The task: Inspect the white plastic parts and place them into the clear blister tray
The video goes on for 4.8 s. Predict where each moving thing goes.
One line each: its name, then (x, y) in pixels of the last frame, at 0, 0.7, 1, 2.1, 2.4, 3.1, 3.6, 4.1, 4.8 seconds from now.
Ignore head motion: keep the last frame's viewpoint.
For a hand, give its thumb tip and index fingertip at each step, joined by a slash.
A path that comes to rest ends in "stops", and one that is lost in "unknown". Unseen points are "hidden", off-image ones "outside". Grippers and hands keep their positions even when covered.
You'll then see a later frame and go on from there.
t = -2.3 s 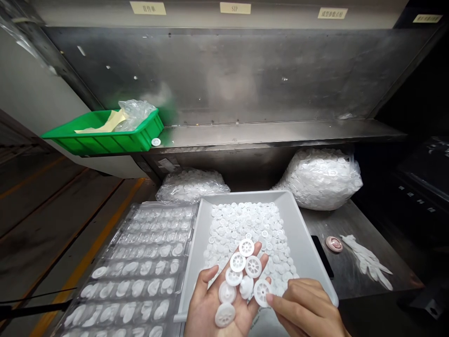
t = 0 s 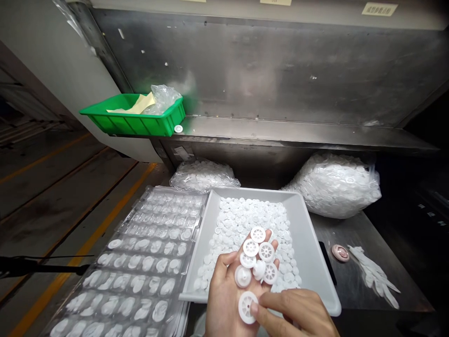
handful of white plastic wheels: (255, 266) (255, 267) (255, 265) (264, 270) (264, 269) (264, 264) (266, 265) (267, 263) (269, 268)
left hand: (243, 253)/(256, 230) (242, 254)/(254, 230) (244, 255)/(259, 230) (249, 260)/(262, 241) (248, 256)/(263, 240) (256, 254)/(267, 241) (258, 253)/(269, 247) (259, 254)/(271, 237) (256, 255)/(266, 232)

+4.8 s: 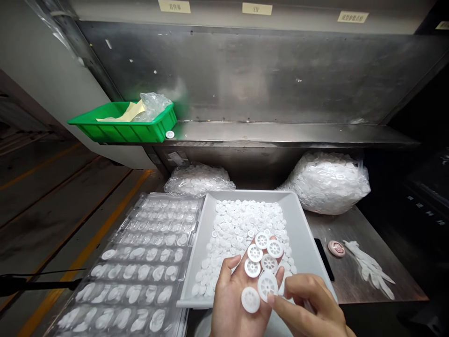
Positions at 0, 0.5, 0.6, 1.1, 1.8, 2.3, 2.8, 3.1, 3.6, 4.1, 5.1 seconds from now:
handful of white plastic wheels: (262, 268) (260, 269) (261, 269) (257, 264) hidden hidden (262, 241) (260, 244) (265, 248) (260, 253) (247, 253)
right hand: (284, 307)/(268, 300) (283, 314)/(265, 302) (283, 313)/(265, 303) (270, 287)/(261, 284) (338, 158)/(334, 155) (275, 223)/(264, 211) (273, 226)/(268, 213) (272, 224)/(267, 220) (270, 225)/(266, 222) (276, 226)/(271, 233) (265, 234)/(267, 232)

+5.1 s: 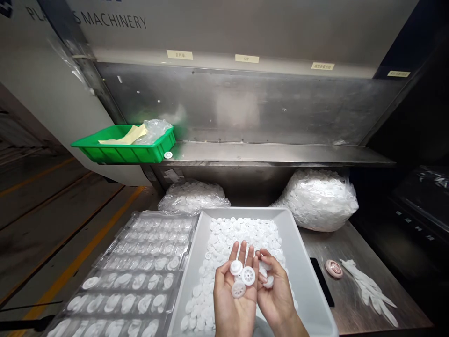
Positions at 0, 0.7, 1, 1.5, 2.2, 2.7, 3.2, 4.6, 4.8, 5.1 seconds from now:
handful of white plastic wheels: (241, 277) (246, 283) (248, 284) (246, 283) (238, 282) (242, 280) (242, 280) (191, 271) (150, 266) (132, 263)
small bunch of white plastic wheels: (265, 274) (278, 284) (285, 289) (280, 302) (273, 322) hidden hidden hidden hidden hidden
left hand: (235, 261)/(235, 246) (240, 266)/(242, 248) (242, 267)/(246, 250) (238, 269)/(243, 250) (231, 269)/(235, 251) (230, 272)/(238, 252) (233, 273)/(237, 251) (181, 257)/(186, 252) (138, 256)/(145, 251) (122, 251)/(125, 249)
right hand: (260, 256)/(261, 253) (261, 304)/(252, 282) (266, 281)/(260, 285) (265, 292)/(255, 287) (265, 287)/(253, 308) (248, 304)/(238, 297) (252, 297)/(251, 296) (267, 287)/(262, 290) unknown

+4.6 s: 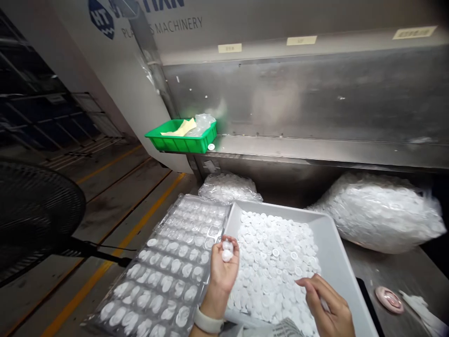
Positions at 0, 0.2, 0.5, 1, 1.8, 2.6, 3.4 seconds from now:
handful of white plastic wheels: (227, 251) (192, 238) (179, 232) hidden hidden hidden hidden
small bunch of white plastic wheels: hidden hidden hidden hidden hidden (286, 286) (285, 276)
left hand: (219, 237)/(223, 233) (184, 228)/(189, 225) (173, 221)/(175, 220) (175, 222)/(176, 221) (284, 255)/(288, 241) (285, 265)/(293, 243) (284, 267)/(279, 239)

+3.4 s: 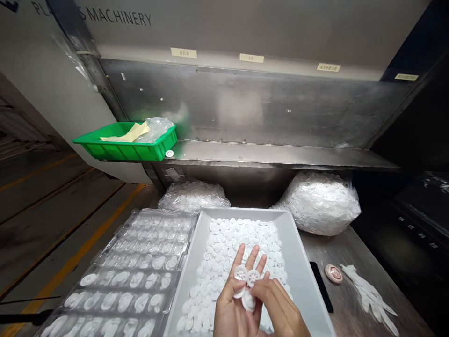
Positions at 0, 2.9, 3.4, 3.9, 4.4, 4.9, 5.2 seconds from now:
handful of white plastic wheels: hidden hidden hidden (243, 269) (235, 276) (237, 288) (243, 294)
left hand: (245, 277)/(242, 247) (113, 250)/(114, 249) (156, 263)/(159, 264) unknown

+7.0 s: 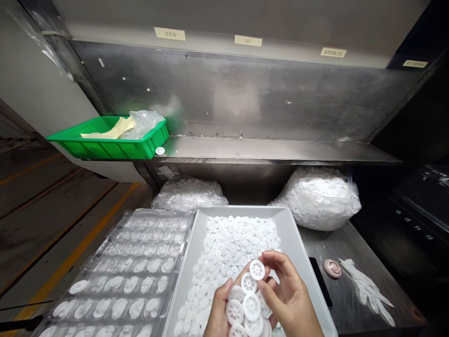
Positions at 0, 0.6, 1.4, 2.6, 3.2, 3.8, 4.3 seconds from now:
left hand: (233, 273)/(252, 263) (239, 276)/(256, 262) (240, 282)/(256, 262) (236, 284)/(252, 267) (237, 279)/(251, 266) (236, 278)/(253, 263) (239, 281)/(246, 264)
right hand: (261, 276)/(263, 258) (266, 279)/(267, 262) (265, 302)/(266, 303) (270, 295)/(268, 275) (269, 293)/(265, 271) (279, 282)/(276, 270) (255, 320)/(253, 298)

